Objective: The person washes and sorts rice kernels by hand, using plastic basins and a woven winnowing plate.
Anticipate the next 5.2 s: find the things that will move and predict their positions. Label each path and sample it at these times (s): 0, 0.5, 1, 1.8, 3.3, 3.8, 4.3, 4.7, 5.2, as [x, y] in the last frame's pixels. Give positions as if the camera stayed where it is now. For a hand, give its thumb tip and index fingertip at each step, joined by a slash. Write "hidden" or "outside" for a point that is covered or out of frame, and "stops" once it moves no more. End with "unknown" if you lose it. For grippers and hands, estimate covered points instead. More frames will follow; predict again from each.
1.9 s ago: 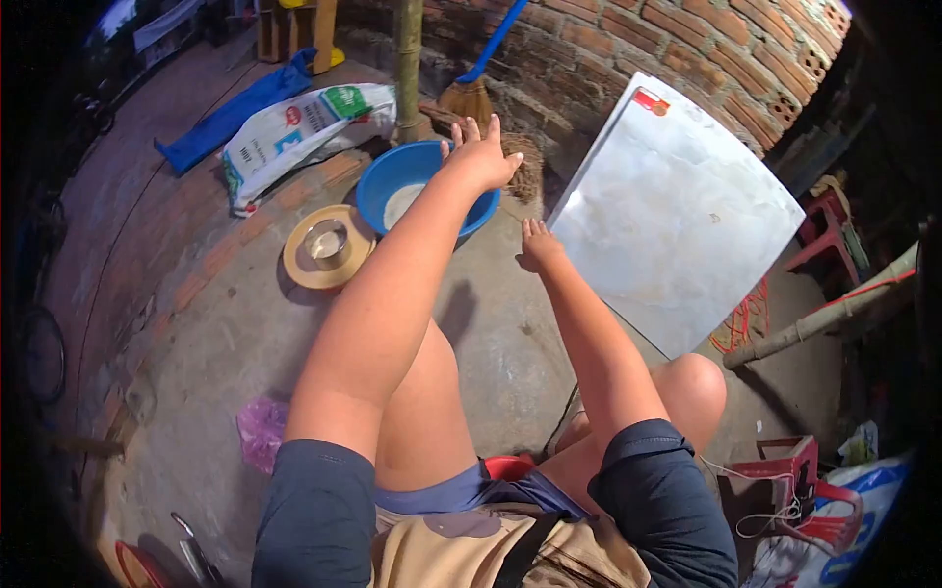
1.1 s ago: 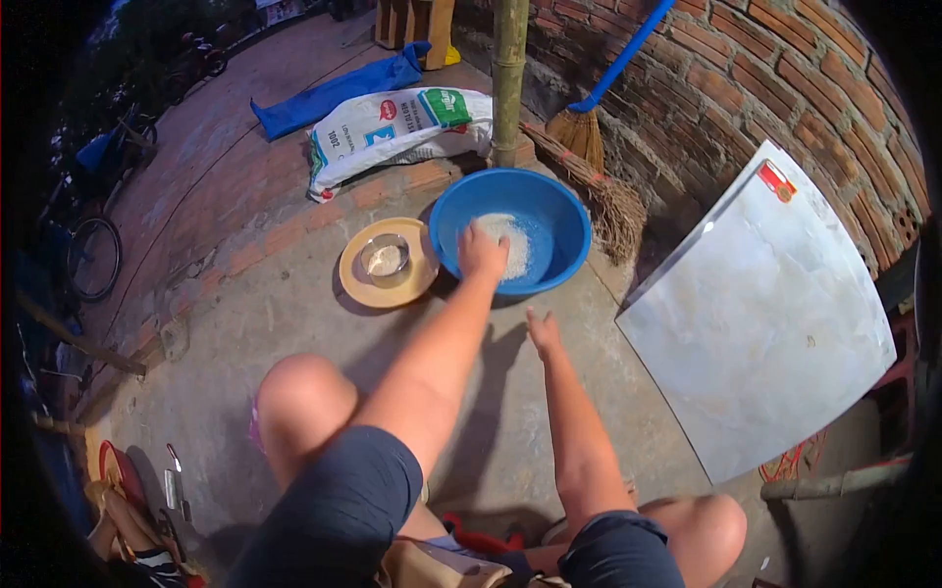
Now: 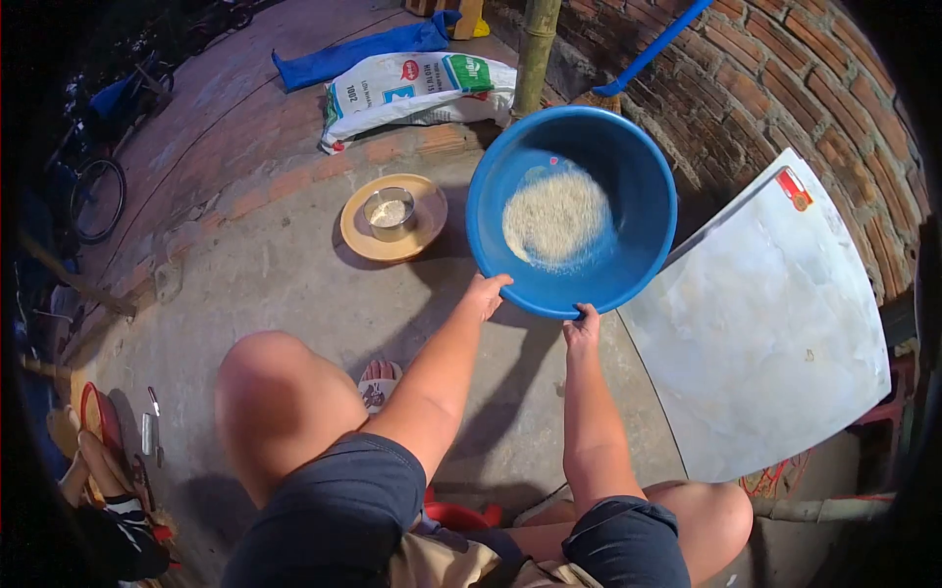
large blue plastic basin: [571, 212] [539, 252] [516, 285] [504, 287] stops
round yellow plate: [393, 218] [393, 218] [393, 218] [393, 218] [393, 218] [393, 216] [394, 220] [394, 236] [312, 268]
small steel bowl: [390, 210] [390, 210] [390, 210] [390, 210] [390, 210] [388, 211] [389, 215] [388, 231] [305, 271]
pile of white rice: [555, 218] [540, 316] [507, 340] [506, 336] [511, 320] [503, 325] stops
left hand: [510, 279]/[503, 269] [498, 316]/[491, 307] [460, 319]/[425, 293] [498, 337]/[481, 327] [501, 306]/[498, 302] [392, 251]/[392, 260] [392, 252]/[395, 254] [392, 276]/[379, 267] [327, 301]/[318, 301]
right hand: [577, 304]/[588, 295] [578, 330]/[593, 315] [567, 331]/[585, 305] [508, 334]/[519, 335] [519, 322]/[523, 319] [495, 335]/[522, 328] [493, 333]/[524, 324] stops

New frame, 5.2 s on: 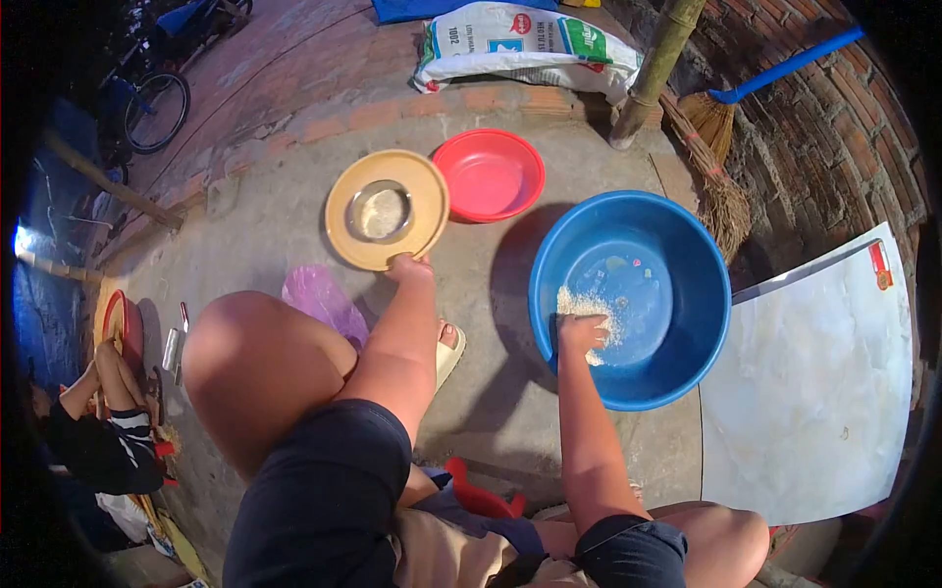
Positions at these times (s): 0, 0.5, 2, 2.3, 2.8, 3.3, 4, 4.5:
round yellow plate: [387, 210] [382, 259] stops
small steel bowl: [380, 212] [370, 257] stops
small red plastic basin: [487, 175] [487, 175] [488, 220] stops
pile of white rice: [586, 316] [585, 316] [574, 315] [575, 314] [577, 320] [580, 318] [584, 326] [570, 326]
left hand: [398, 248]/[387, 247] [403, 282]/[407, 286] [474, 258]/[471, 272] [475, 243]/[485, 250] [561, 287]/[554, 291] [566, 317]/[567, 322] [582, 286]/[580, 297] [554, 192]/[552, 203]
right hand: [572, 319]/[610, 319] [568, 319]/[606, 319] [563, 326]/[585, 318] [576, 325]/[582, 325] [591, 339]/[609, 338] [585, 328]/[582, 329] [600, 323]/[609, 326] [577, 328]/[602, 330]

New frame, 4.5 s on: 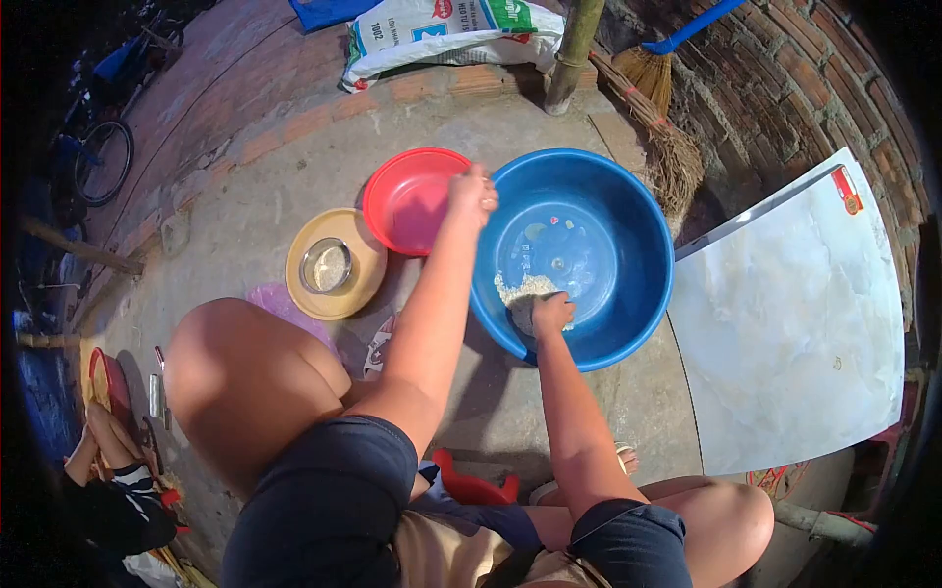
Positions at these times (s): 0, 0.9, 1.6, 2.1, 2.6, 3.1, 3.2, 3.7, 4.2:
large blue plastic basin: [570, 259] [570, 259] [567, 261] [598, 282] [597, 279] [609, 276] [620, 266] [713, 191] [622, 241]
small red plastic basin: [421, 201] [421, 201] [421, 201] [421, 201] [428, 202] [457, 238] [464, 246] [572, 337] [572, 337]
pile of white rice: [528, 298] [525, 296] [526, 305] [563, 330] [567, 329] [572, 321] [587, 313] [678, 235] [612, 267]
left hand: [485, 166]/[484, 177] [425, 188]/[433, 199] [495, 212]/[493, 201] [506, 216]/[508, 228] [442, 236]/[448, 242] [433, 277]/[437, 285] [441, 283]/[439, 286] [522, 269]/[487, 222] [514, 228]/[510, 221]
right hand: [536, 299]/[563, 297] [524, 308]/[558, 299] [544, 293]/[558, 287] [660, 322]/[688, 315] [664, 329]/[668, 330] [673, 325]/[671, 323] [687, 315]/[684, 314] [766, 295]/[765, 290] [716, 327]/[709, 329]

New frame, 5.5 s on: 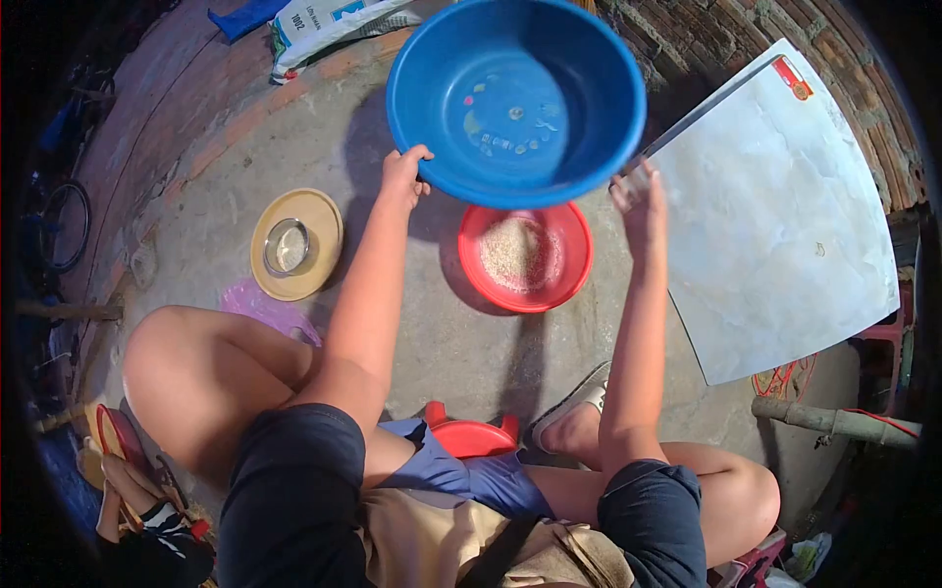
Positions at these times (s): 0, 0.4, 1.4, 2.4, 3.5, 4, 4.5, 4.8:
large blue plastic basin: [515, 103] [421, 111] [411, 120] stops
small red plastic basin: [524, 248] [524, 245] [525, 246] [545, 231] [534, 232] [566, 234] [572, 205] [574, 206]
pile of white rice: [514, 251] [511, 248] [511, 249] [547, 238] [542, 245] [556, 235] [562, 188] [569, 187]
left hand: [429, 152]/[420, 154] [396, 166]/[394, 169] [399, 187]/[411, 192] [486, 184]/[485, 193] [472, 199]/[471, 209] [507, 197]/[505, 203] [501, 167]/[506, 171] [498, 167]/[504, 173]
right hand: [656, 173]/[638, 160] [582, 249]/[594, 251] [581, 250]/[577, 249] [611, 245]/[599, 247] [596, 232]/[599, 233] [633, 239]/[625, 238] [643, 231]/[641, 222] [648, 233]/[647, 221]

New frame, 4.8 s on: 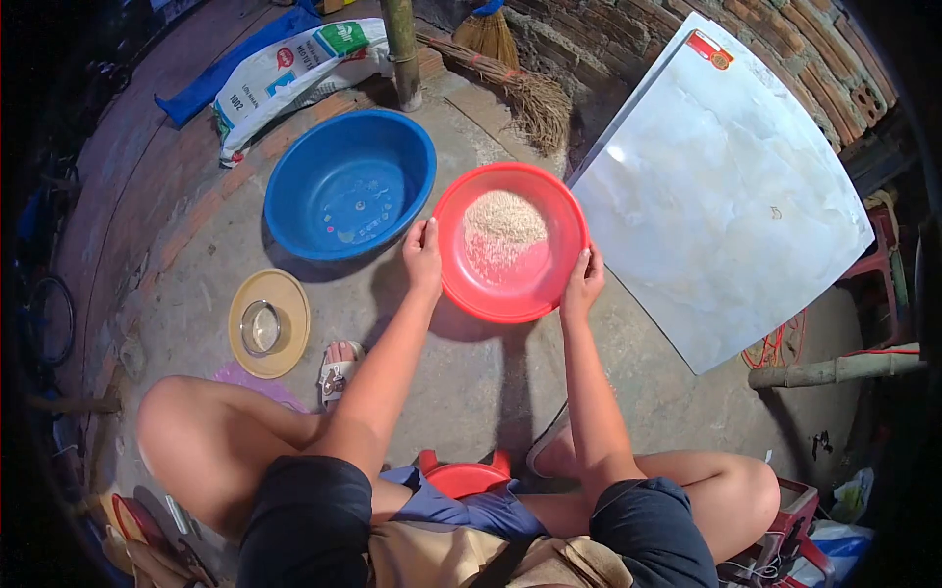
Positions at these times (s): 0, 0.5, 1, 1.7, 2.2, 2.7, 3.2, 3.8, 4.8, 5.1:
small red plastic basin: [509, 243] [530, 246] [552, 248] [563, 247] [498, 287] [491, 281] stops
pile of white rice: [503, 225] [518, 228] [536, 230] [554, 255] [494, 290] [488, 274] stops
left hand: [432, 222]/[439, 226] [452, 213]/[459, 219] [474, 211]/[481, 216] [485, 208]/[493, 214] [438, 263]/[434, 263] [309, 312]/[327, 310] [315, 308]/[322, 296] [431, 258]/[443, 265] [468, 292]/[466, 295] [462, 264]/[476, 265]
right hand: [588, 251]/[586, 239] [606, 248]/[601, 239] [625, 260]/[620, 251] [641, 258]/[637, 250] [542, 286]/[560, 270] [475, 301]/[494, 273] [475, 302]/[493, 276] [481, 300]/[481, 298] [478, 290]/[478, 287] [485, 271]/[486, 264]

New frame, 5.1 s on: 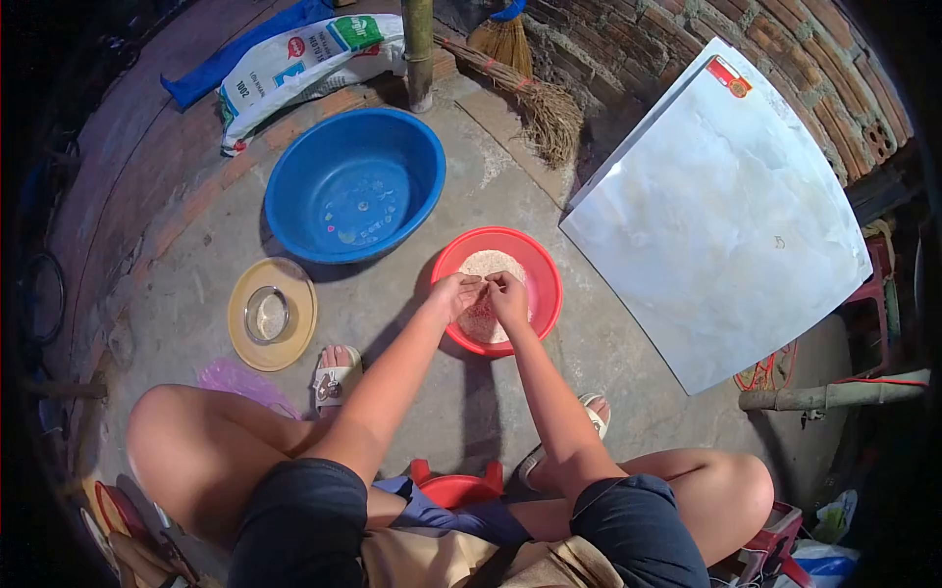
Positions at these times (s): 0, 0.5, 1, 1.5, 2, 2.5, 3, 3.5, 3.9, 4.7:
left hand: [467, 275]/[480, 277] [465, 278]/[475, 281] [467, 271]/[478, 274] [459, 270]/[469, 274] [463, 268]/[472, 271] [458, 276]/[467, 280] [452, 266]/[460, 266] [455, 273]/[463, 273] [454, 269]/[462, 270] [466, 272]/[475, 274]
right hand: [490, 284]/[491, 277] [481, 325]/[486, 324] [473, 283]/[472, 277] [479, 323]/[487, 326] [478, 279]/[479, 276] [483, 309]/[488, 311] [484, 294]/[486, 291] [475, 284]/[478, 282] [485, 316]/[489, 317] [494, 276]/[484, 280]

